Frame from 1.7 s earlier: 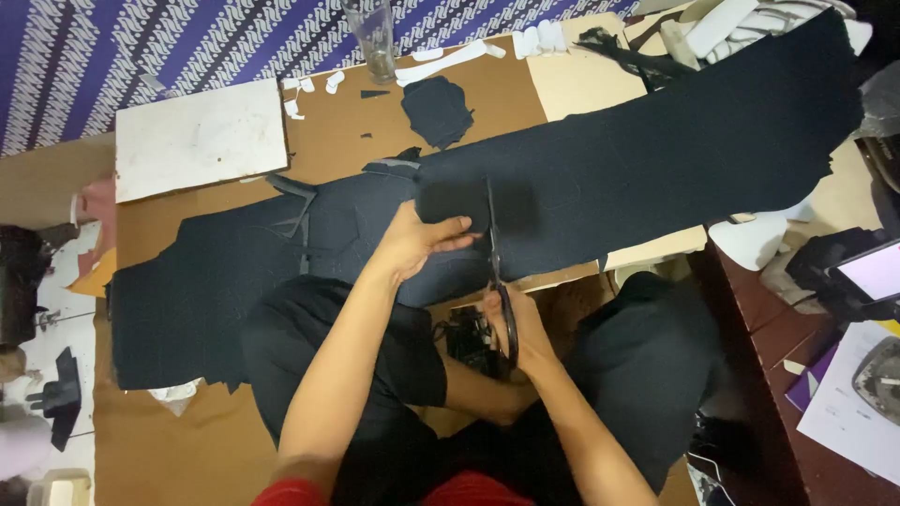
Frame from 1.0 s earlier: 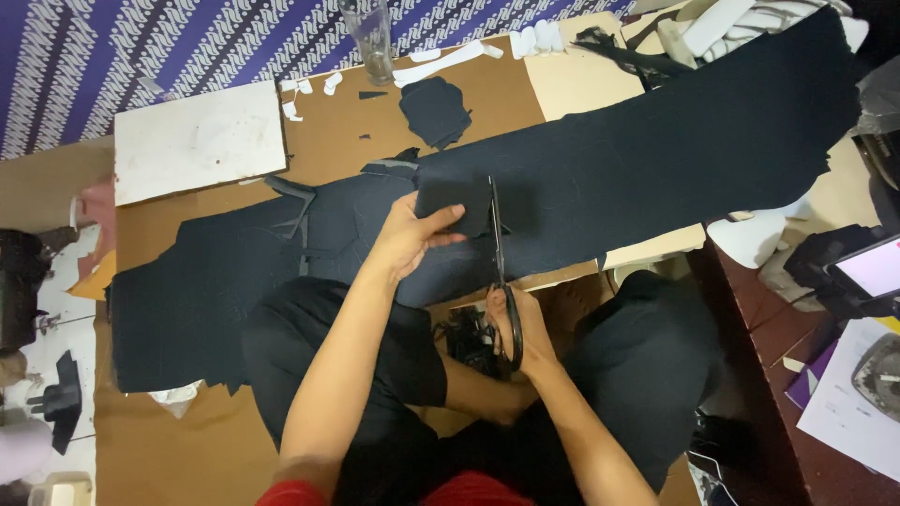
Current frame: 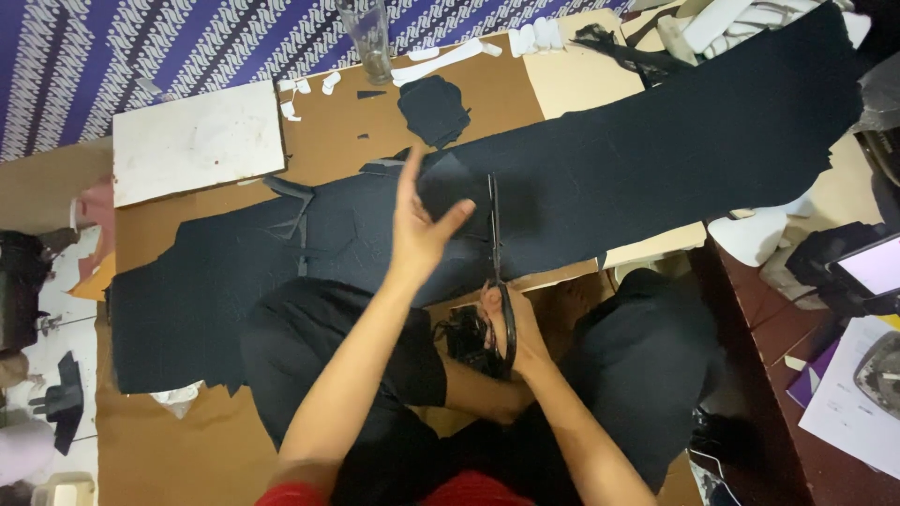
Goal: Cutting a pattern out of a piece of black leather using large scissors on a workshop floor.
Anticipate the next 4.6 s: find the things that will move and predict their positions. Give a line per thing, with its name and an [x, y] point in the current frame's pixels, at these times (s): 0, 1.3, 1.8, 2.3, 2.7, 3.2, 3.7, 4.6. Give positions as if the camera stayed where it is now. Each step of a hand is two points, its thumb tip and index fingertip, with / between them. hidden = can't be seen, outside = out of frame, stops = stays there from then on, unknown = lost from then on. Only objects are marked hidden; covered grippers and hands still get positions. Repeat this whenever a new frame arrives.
large black-handled scissors: [499, 274] [489, 280] [489, 272] [488, 273] [493, 266] [503, 249] [522, 226] [538, 205]
small rounded black leather piece: [451, 190] [446, 200] [452, 203] [449, 201] [460, 207] [457, 200] [460, 272] [424, 113]
left hand: [472, 202]/[416, 143] [466, 213]/[451, 154] [475, 221]/[460, 166] [475, 221]/[460, 166] [484, 231]/[471, 176] [472, 214]/[434, 145] [462, 300]/[469, 267] [416, 116]/[402, 109]
right hand: [485, 289]/[481, 315] [477, 300]/[481, 325] [480, 294]/[475, 309] [470, 297]/[481, 324] [481, 281]/[482, 304] [483, 265]/[493, 296] [475, 260]/[494, 251] [500, 232]/[511, 238]

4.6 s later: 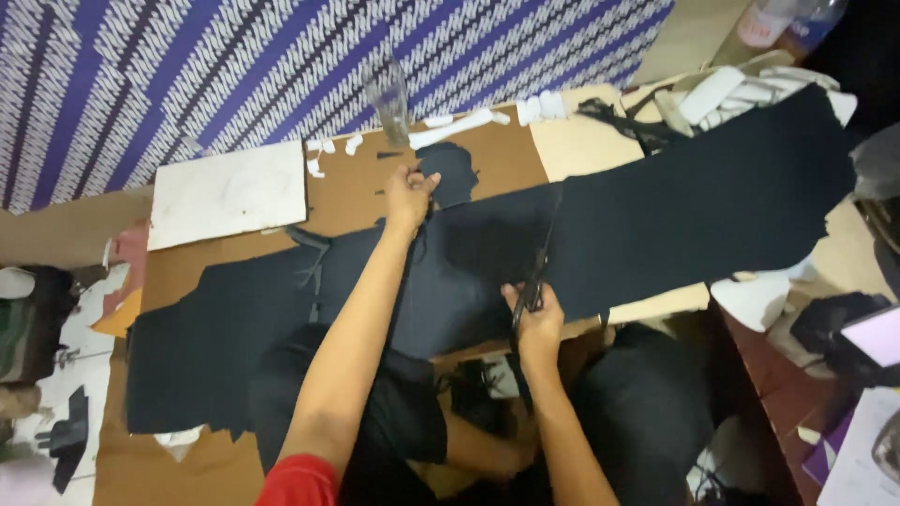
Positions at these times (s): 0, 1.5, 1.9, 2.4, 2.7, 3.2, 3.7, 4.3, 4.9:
large black-handled scissors: [541, 261] [573, 248] [581, 247] [535, 288] [499, 323] [488, 311] [488, 311] [488, 312] [506, 305]
small black leather patch: hidden [483, 264] [498, 261] [431, 234] [440, 236] [448, 244] [448, 246] [450, 246] [458, 250]
left hand: [430, 174]/[417, 168] [485, 269]/[465, 214] [480, 261]/[477, 244] [455, 247]/[443, 221] [465, 252]/[455, 226] [472, 261]/[463, 238] [473, 263]/[464, 239] [473, 262]/[465, 237] [472, 261]/[475, 244]
right hand: [504, 286]/[515, 292] [518, 269]/[544, 270] [522, 259]/[549, 267] [519, 298]/[509, 317] [485, 332]/[474, 353] [479, 321]/[467, 334] [477, 323]/[471, 326] [468, 326]/[477, 363] [486, 319]/[485, 347]

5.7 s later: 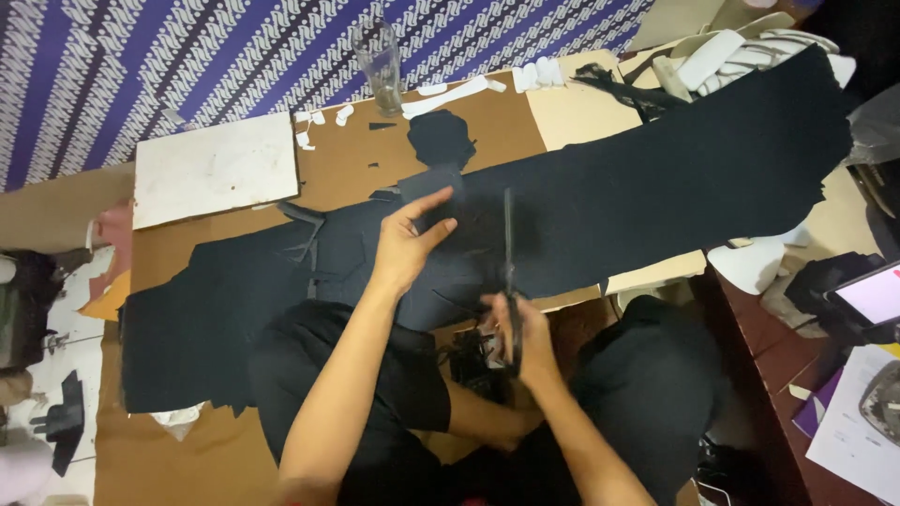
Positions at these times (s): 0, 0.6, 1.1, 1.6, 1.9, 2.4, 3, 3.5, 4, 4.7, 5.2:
large black-handled scissors: [510, 284] [484, 300] [482, 296] [482, 296] [483, 297] [486, 294] [487, 296] [488, 297] [506, 298] [514, 284] [513, 290]
small black leather patch: [433, 201] [435, 200] [442, 208] [444, 208] [444, 207] [451, 211] [451, 210] [453, 212] [473, 240] [484, 249] [476, 244]
left hand: [456, 225]/[450, 194] [448, 222]/[439, 191] [465, 233]/[458, 200] [464, 236]/[457, 203] [461, 237]/[455, 205] [471, 243]/[465, 210] [472, 242]/[465, 207] [474, 243]/[467, 208] [495, 259]/[492, 224] [503, 273]/[502, 223] [482, 265]/[491, 216]
right hand: [493, 298]/[482, 304] [472, 314]/[465, 325] [467, 309]/[466, 327] [472, 307]/[467, 330] [469, 307]/[469, 331] [474, 307]/[466, 324] [470, 309]/[472, 331] [472, 306]/[476, 335] [487, 305]/[486, 330] [508, 296]/[499, 317] [503, 301]/[498, 331]

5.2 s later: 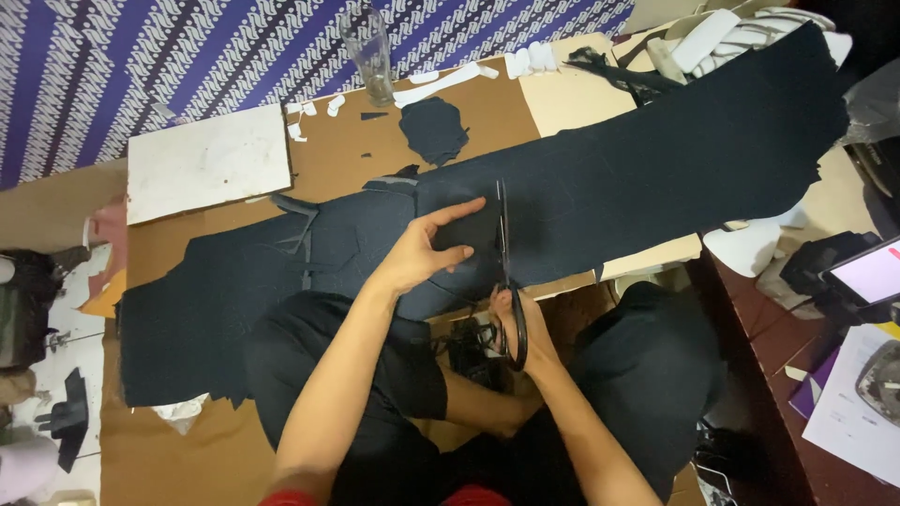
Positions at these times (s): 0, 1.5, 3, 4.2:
small black leather patch: [468, 231] [450, 205] [452, 218] [454, 226]
left hand: [475, 252]/[483, 203] [462, 223]/[451, 203] [473, 235]/[468, 214] [466, 234]/[463, 212]
right hand: [498, 289]/[494, 319] [485, 290]/[478, 319] [484, 301]/[482, 328] [497, 298]/[496, 329]

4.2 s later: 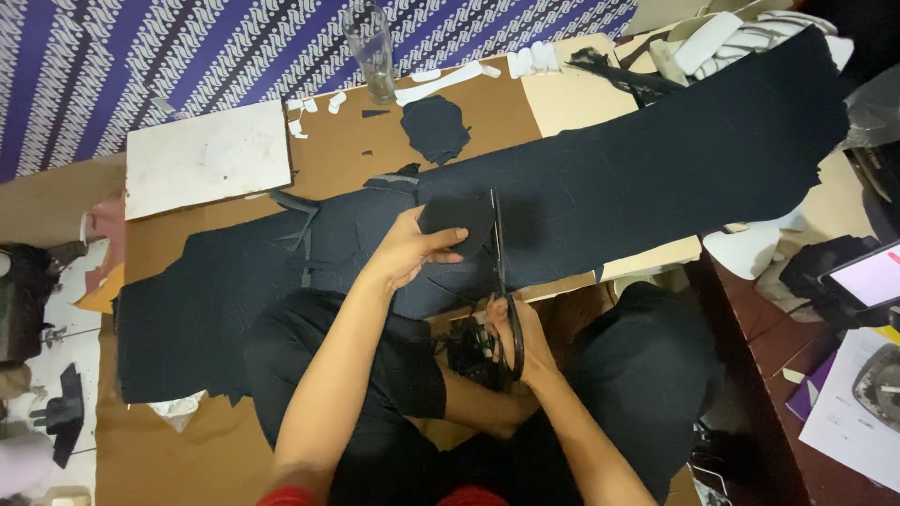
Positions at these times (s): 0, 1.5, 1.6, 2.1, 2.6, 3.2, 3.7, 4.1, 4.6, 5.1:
large black-handled scissors: [502, 285] [487, 287] [486, 288] [484, 292] [490, 287] [495, 286] [530, 246] [536, 231] [551, 226] [579, 231]
small black leather patch: [456, 225] [447, 209] [446, 209] [440, 210] [453, 217] [460, 225] [465, 239] [468, 263] [439, 153] [432, 126]
left hand: [468, 233]/[465, 212] [472, 224]/[458, 187] [469, 223]/[459, 187] [462, 218]/[449, 176] [479, 236]/[468, 189] [485, 242]/[476, 197] [469, 261]/[449, 222] [464, 237]/[452, 225] [448, 178]/[445, 180] [485, 213]/[445, 188]
right hand: [498, 298]/[496, 329] [478, 303]/[478, 331] [473, 307]/[477, 329] [469, 311]/[476, 337] [479, 300]/[477, 326] [482, 298]/[483, 319] [485, 264]/[503, 285] [479, 268]/[505, 264] [494, 242]/[514, 252] [542, 246]/[551, 254]

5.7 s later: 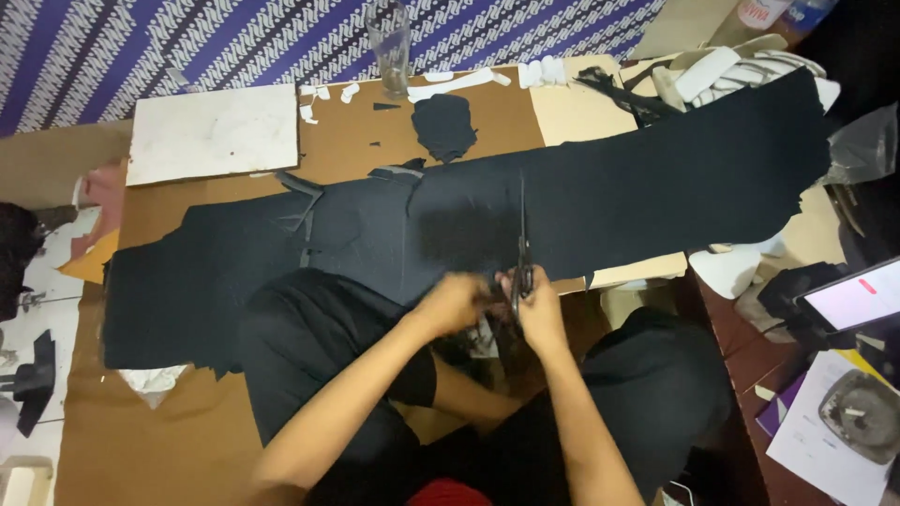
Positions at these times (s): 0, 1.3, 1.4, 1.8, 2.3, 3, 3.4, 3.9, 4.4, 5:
large black-handled scissors: [523, 256] [536, 265] [532, 264] [535, 261] [520, 293] [485, 290] [484, 295] [480, 302] [476, 287] [476, 283]
left hand: [492, 303]/[491, 301] [483, 249]/[456, 247] [494, 241]/[459, 233] [480, 222]/[465, 234] [471, 210]/[429, 210] [470, 241]/[458, 216] [468, 251]/[454, 226] [453, 237]/[437, 224] [439, 244]/[425, 231] [440, 255]/[424, 238]
right hand: [499, 278]/[510, 276] [519, 277]/[531, 277] [513, 278]/[526, 278] [511, 276]/[523, 280] [505, 300]/[503, 325] [477, 297]/[464, 328] [478, 296]/[466, 333] [469, 300]/[463, 344] [479, 284]/[458, 328] [476, 282]/[452, 321]

